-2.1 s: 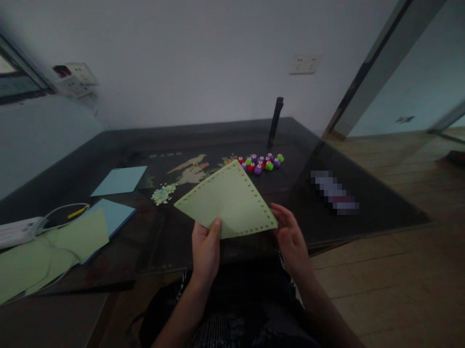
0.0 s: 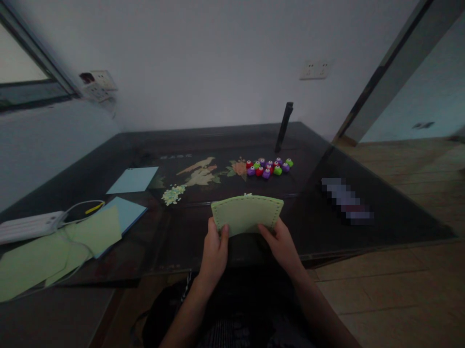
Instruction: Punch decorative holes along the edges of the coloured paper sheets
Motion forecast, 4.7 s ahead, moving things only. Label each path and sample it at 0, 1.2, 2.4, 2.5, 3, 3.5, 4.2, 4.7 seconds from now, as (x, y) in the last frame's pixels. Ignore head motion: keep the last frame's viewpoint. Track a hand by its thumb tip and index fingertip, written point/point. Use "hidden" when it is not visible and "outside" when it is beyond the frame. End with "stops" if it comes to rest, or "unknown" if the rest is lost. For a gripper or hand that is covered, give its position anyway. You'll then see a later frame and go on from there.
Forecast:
green paper sheet with punched edges: (246, 214) (214, 201) stops
bunch of small colourful craft punches: (269, 168) (269, 168) (269, 168) (269, 168) (267, 168) (265, 167) (227, 168) (212, 167)
left hand: (227, 226)/(225, 220) (198, 202)/(193, 187) (196, 201)/(196, 193) (195, 199)/(194, 192) (258, 172)/(260, 168) (267, 171)/(266, 162) (227, 169)/(229, 161) (213, 171)/(215, 162)
right hand: (259, 224)/(257, 210) (261, 220)/(261, 210) (252, 195)/(247, 181) (262, 183)/(259, 174) (274, 164)/(272, 156) (266, 166)/(264, 161) (228, 166)/(228, 161) (215, 168)/(213, 162)

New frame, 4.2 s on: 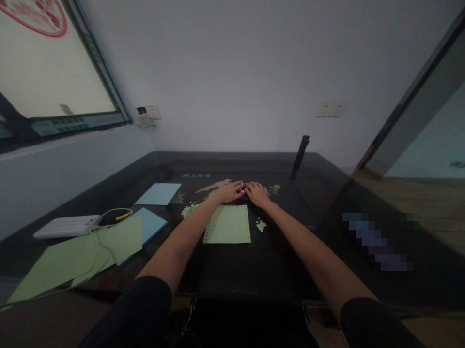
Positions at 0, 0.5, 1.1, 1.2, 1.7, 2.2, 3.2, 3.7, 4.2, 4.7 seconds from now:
bunch of small colourful craft punches: (243, 191) (230, 190) stops
left hand: (244, 192)/(245, 185) (230, 193)/(232, 185) (231, 194)/(232, 185) (231, 194)/(231, 185) (229, 194)/(230, 185) (255, 253)/(251, 255) (256, 287)/(249, 283) stops
right hand: (245, 189)/(245, 184) (232, 190)/(231, 184) (239, 190)/(238, 184) (239, 191)/(238, 185) (236, 192)/(236, 186) (256, 230)/(262, 240) (256, 290)/(265, 278) (256, 287)/(265, 277) stops

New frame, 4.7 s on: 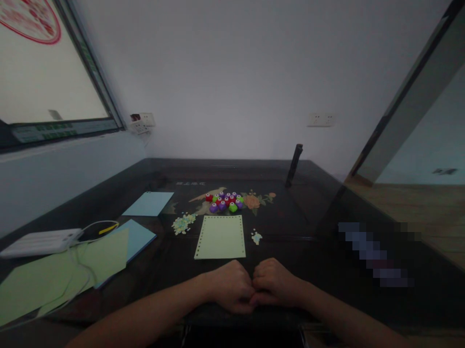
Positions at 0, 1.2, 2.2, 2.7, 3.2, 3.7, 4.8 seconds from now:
left hand: (252, 307)/(243, 302) (252, 305)/(242, 300) (251, 303)/(242, 300) (252, 299)/(244, 296) (223, 225)/(225, 228) (216, 232)/(218, 216) (217, 230)/(216, 217)
right hand: (249, 307)/(260, 296) (250, 303)/(259, 293) (250, 301)/(259, 292) (251, 298)/(259, 291) (244, 239)/(251, 247) (233, 228)/(235, 216) (234, 228)/(235, 217)

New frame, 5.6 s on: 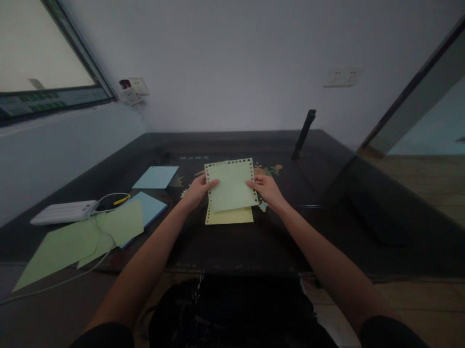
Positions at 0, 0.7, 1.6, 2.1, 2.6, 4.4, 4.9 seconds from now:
green paper sheet with punched edges: (231, 185) (232, 182) (227, 178) (212, 164) (210, 168) (206, 165) (210, 165)
left hand: (219, 181)/(219, 177) (223, 192)/(224, 189) (221, 190)/(222, 182) (213, 178)/(212, 175) (213, 179)/(213, 175) (208, 178)/(207, 174) (212, 178)/(211, 173)
right hand: (245, 183)/(245, 182) (249, 177)/(247, 182) (250, 176)/(249, 181) (253, 173)/(252, 180) (246, 171)/(247, 171) (242, 168)/(244, 167) unknown

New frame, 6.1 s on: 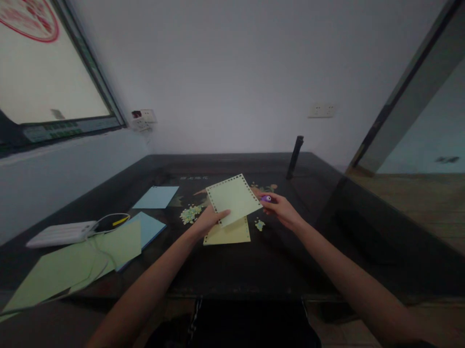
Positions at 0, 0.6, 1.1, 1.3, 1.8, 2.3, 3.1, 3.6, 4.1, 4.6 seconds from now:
green paper sheet with punched edges: (233, 199) (235, 194) (238, 195) (236, 193) (238, 195) (242, 198) (244, 200) stops
small purple craft punch: (266, 199) (266, 206) (267, 207) (267, 207) (267, 207) stops
left hand: (229, 210)/(230, 203) (234, 209)/(231, 200) (235, 210)/(233, 202) (234, 208)/(232, 201) (236, 210)/(234, 203) (239, 212)/(237, 203) stops
right hand: (260, 201)/(258, 195) (267, 208)/(265, 203) (267, 209)/(266, 205) (268, 209)/(266, 204) (268, 210)/(268, 205) stops

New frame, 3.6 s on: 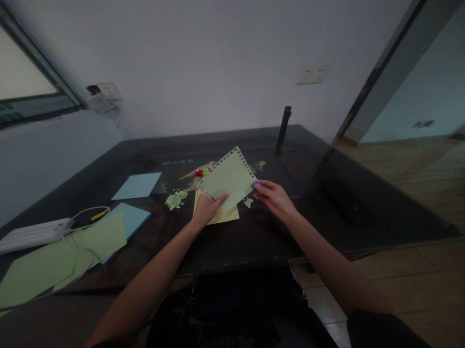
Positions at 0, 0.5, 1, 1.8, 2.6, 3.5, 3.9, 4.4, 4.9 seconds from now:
green paper sheet with punched edges: (230, 180) (230, 180) (231, 180) (230, 180) (228, 178) (223, 174) stops
left hand: (226, 194)/(224, 184) (226, 195)/(225, 186) (227, 195)/(225, 185) (227, 195)/(225, 184) (229, 197)/(225, 185) (220, 190)/(220, 184) stops

